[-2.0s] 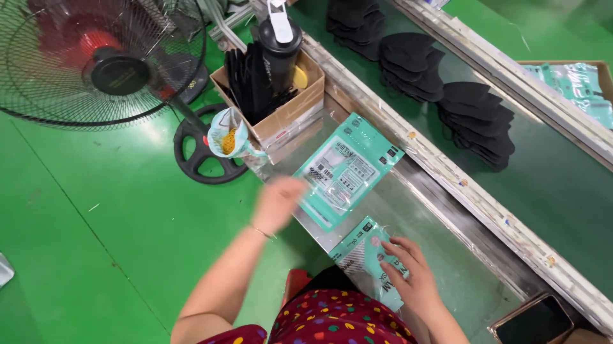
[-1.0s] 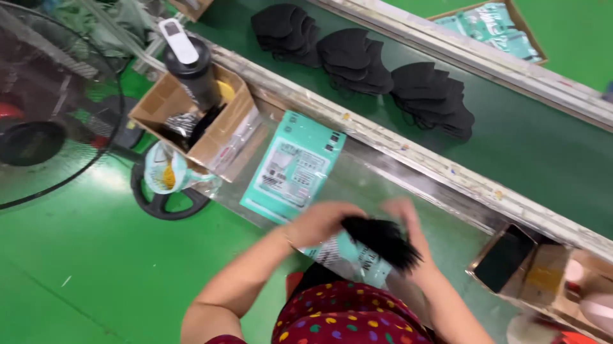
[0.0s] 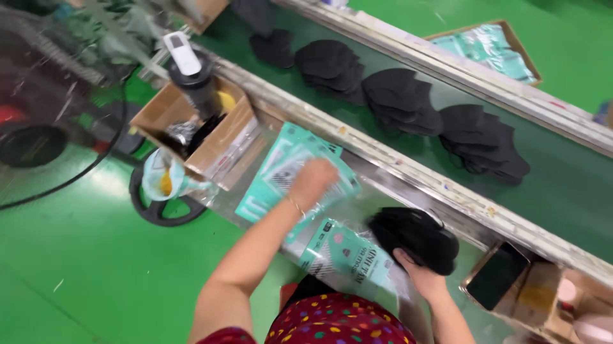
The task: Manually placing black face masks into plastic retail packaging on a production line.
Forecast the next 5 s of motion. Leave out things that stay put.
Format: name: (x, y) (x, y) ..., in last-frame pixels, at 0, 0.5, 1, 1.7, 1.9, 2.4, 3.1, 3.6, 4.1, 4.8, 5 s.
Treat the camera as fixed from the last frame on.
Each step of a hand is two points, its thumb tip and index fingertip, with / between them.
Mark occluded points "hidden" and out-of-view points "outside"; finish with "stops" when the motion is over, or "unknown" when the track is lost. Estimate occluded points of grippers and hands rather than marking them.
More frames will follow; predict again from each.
stack of black face masks: (415, 239) (428, 243) (393, 258) (393, 269) (406, 264) outside stops
stack of black face masks: (484, 141) (484, 141) (484, 141) (484, 141) (484, 141) (487, 133) (429, 249) (416, 255) (429, 252) (426, 256) (419, 258)
teal plastic mask pouch: (311, 180) (375, 209) (371, 249) (398, 268) (411, 264) outside stops
teal plastic mask pouch: (283, 164) (283, 164) (283, 164) (283, 164) (283, 164) (283, 164) (283, 164) (283, 164) (307, 187) (306, 179) (337, 187)
left hand: (334, 182)/(333, 178) (387, 251)/(395, 249) (412, 229)/(410, 231) (423, 255)/(417, 249) (433, 245)/(425, 240) (482, 167)/(497, 134) (399, 260)/(419, 213) (390, 245)/(411, 217) (334, 168)/(328, 163) (335, 165)/(331, 159) (368, 211)/(377, 210)
right hand: (398, 258)/(402, 244) (394, 256)/(396, 246) (387, 271)/(384, 264) (414, 258)/(414, 256) (426, 261)/(428, 264) (491, 268)/(488, 254) (411, 266)/(438, 240) (402, 272)/(431, 244) (415, 261)/(420, 248) (424, 272)/(435, 258) (399, 275)/(399, 264)

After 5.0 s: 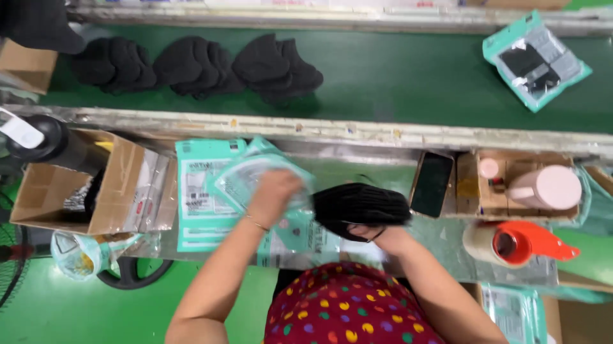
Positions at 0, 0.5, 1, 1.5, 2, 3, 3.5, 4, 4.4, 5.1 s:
stack of black face masks: (361, 207) (359, 197) (331, 219) (342, 232) (389, 165) (572, 71) stops
stack of black face masks: (277, 67) (277, 67) (277, 67) (277, 67) (277, 67) (277, 67) (277, 67) (414, 196) (376, 203) (371, 204)
teal plastic mask pouch: (263, 182) (318, 223) (332, 209) (344, 227) (391, 172) (568, 63) stops
teal plastic mask pouch: (251, 158) (251, 158) (251, 158) (251, 158) (251, 158) (251, 158) (251, 158) (251, 158) (251, 158) (251, 184)
left hand: (293, 192)/(299, 187) (330, 201)/(323, 173) (326, 182)/(326, 181) (352, 213)/(350, 210) (364, 198)/(357, 170) (517, 205)/(505, 198) (409, 115)/(403, 63) (387, 208)/(411, 169) (350, 216)/(359, 176) (286, 174)/(283, 165)
right hand: (352, 231)/(350, 221) (351, 215)/(350, 198) (352, 230)/(344, 217) (356, 219)/(354, 207) (433, 180)/(429, 180) (526, 194)/(566, 163) (508, 215)/(538, 188) (408, 204)/(417, 180) (379, 215)/(375, 187) (367, 215)/(375, 202)

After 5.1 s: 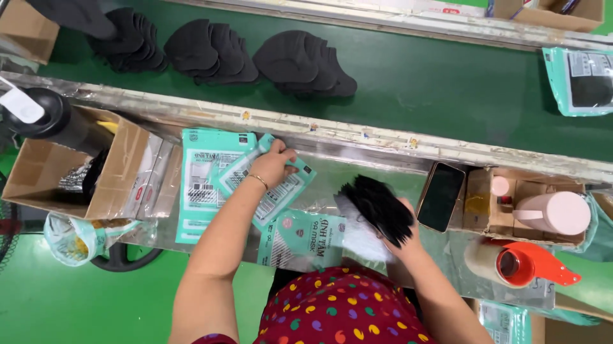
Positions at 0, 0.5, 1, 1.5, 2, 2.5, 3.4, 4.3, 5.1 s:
stack of black face masks: (380, 208) (397, 198) (365, 202) (341, 234) (432, 165) (598, 91) stops
stack of black face masks: (303, 64) (303, 64) (303, 64) (303, 64) (303, 64) (415, 146) (367, 218) (385, 197) (335, 227)
teal plastic mask pouch: (266, 182) (327, 194) (330, 217) (348, 238) (433, 168) (606, 91) stops
teal plastic mask pouch: (211, 177) (211, 177) (211, 177) (211, 177) (211, 177) (211, 177) (217, 182) (323, 192) (330, 225)
left hand: (294, 169)/(291, 160) (330, 220)/(339, 218) (341, 183)/(338, 184) (364, 211)/(358, 206) (372, 140)/(369, 120) (399, 153)/(416, 148) (243, 158)/(244, 155) (348, 217)/(356, 201) (350, 187)/(340, 188)
right hand: (374, 219)/(382, 206) (380, 204)/(379, 199) (365, 218)/(360, 216) (369, 224)/(373, 200) (437, 194)/(431, 194) (444, 190)/(494, 177) (373, 218)/(372, 201) (357, 220)/(359, 212) (357, 232)/(353, 221)

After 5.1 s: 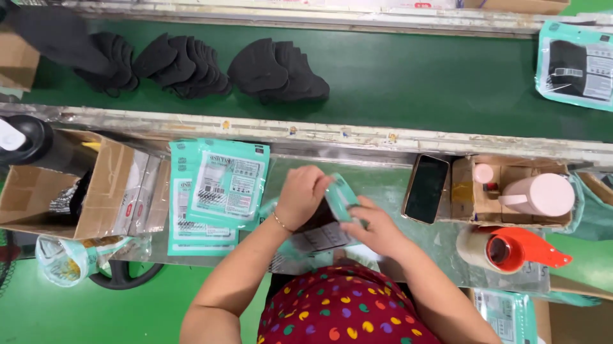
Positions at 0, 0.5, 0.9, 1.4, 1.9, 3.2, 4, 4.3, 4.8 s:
stack of black face masks: (321, 220) (332, 217) (566, 73) stops
stack of black face masks: (278, 71) (278, 71) (275, 64) (341, 197) (351, 203) (332, 224) (323, 233) (322, 230) (338, 180)
teal plastic mask pouch: (314, 218) (337, 218) (565, 68) stops
teal plastic mask pouch: (228, 183) (228, 183) (228, 183) (228, 183) (230, 183) (304, 215) (325, 230) (324, 229) (344, 186)
left hand: (332, 179)/(323, 181) (334, 191)/(329, 189) (290, 92)/(272, 62) (331, 215)/(324, 162) (248, 159)/(241, 149) (332, 195)/(333, 197) (339, 209)/(338, 204) (334, 203)/(334, 197) (325, 154)/(323, 142)
right hand: (345, 223)/(340, 213) (360, 205)/(359, 203) (390, 185)/(384, 175) (344, 222)/(354, 179) (351, 215)/(344, 201) (334, 235)/(328, 225) (344, 209)/(343, 206) (342, 204)/(343, 199) (376, 183)/(374, 179)

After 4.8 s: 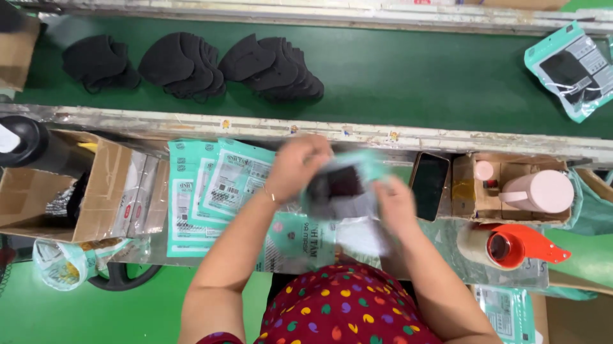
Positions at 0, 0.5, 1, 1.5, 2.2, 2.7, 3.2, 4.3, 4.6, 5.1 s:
stack of black face masks: (338, 183) (561, 91) stops
stack of black face masks: (271, 67) (327, 117) (353, 196) (356, 202) (353, 200) (310, 219) (312, 229) (406, 111) (456, 73) (456, 73)
stack of black face masks: (182, 65) (182, 65) (182, 65) (182, 65) (182, 65) (182, 65) (182, 65) (182, 65) (268, 67) (335, 197)
teal plastic mask pouch: (345, 189) (554, 81) stops
teal plastic mask pouch: (239, 183) (239, 183) (239, 183) (246, 188) (306, 216) (306, 218) (316, 225) (393, 116) (447, 64) (447, 64)
left hand: (326, 157)/(324, 145) (314, 135)/(329, 120) (335, 228)/(344, 179) (266, 166)/(262, 163) (322, 201)/(324, 186) (322, 183)/(316, 187) (329, 201)/(323, 198) (263, 108)/(234, 76) (279, 99)/(279, 91) (344, 221)/(337, 175)
right hand: (376, 185)/(374, 182) (368, 194)/(393, 161) (351, 224)/(378, 173) (363, 216)/(364, 197) (343, 215)/(343, 199) (341, 227)/(334, 223) (337, 227)/(340, 184) (401, 175)/(394, 171) (370, 194)/(374, 180) (341, 224)/(356, 181)

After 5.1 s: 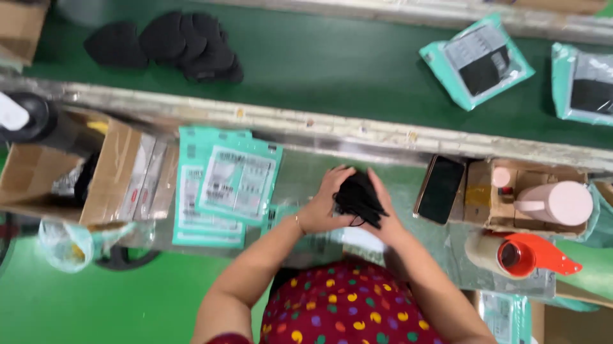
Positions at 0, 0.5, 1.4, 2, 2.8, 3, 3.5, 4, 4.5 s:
stack of black face masks: (359, 198) (372, 199) (363, 199) (337, 200) (330, 227) (330, 219) (322, 227) (423, 122) (499, 90)
stack of black face masks: (192, 45) (192, 45) (192, 45) (192, 45) (192, 45) (192, 45) (192, 45) (192, 45) (212, 52)
teal plastic mask pouch: (239, 179) (242, 181) (311, 215) (315, 226) (328, 229) (329, 222) (322, 226) (415, 124) (498, 75)
left hand: (354, 219)/(352, 172) (252, 155)/(243, 152) (328, 193)/(316, 171) (320, 183)/(319, 182) (338, 206)/(335, 203) (338, 204)/(331, 198) (330, 206)/(327, 201) (257, 97)/(220, 56) (226, 83)/(225, 75)
right hand: (351, 221)/(370, 179) (367, 203)/(362, 190) (342, 214)/(341, 200) (348, 213)/(340, 208) (341, 209)/(337, 205) (343, 208)/(339, 201) (339, 204)/(337, 200) (419, 172)/(410, 164) (380, 197)/(376, 188)

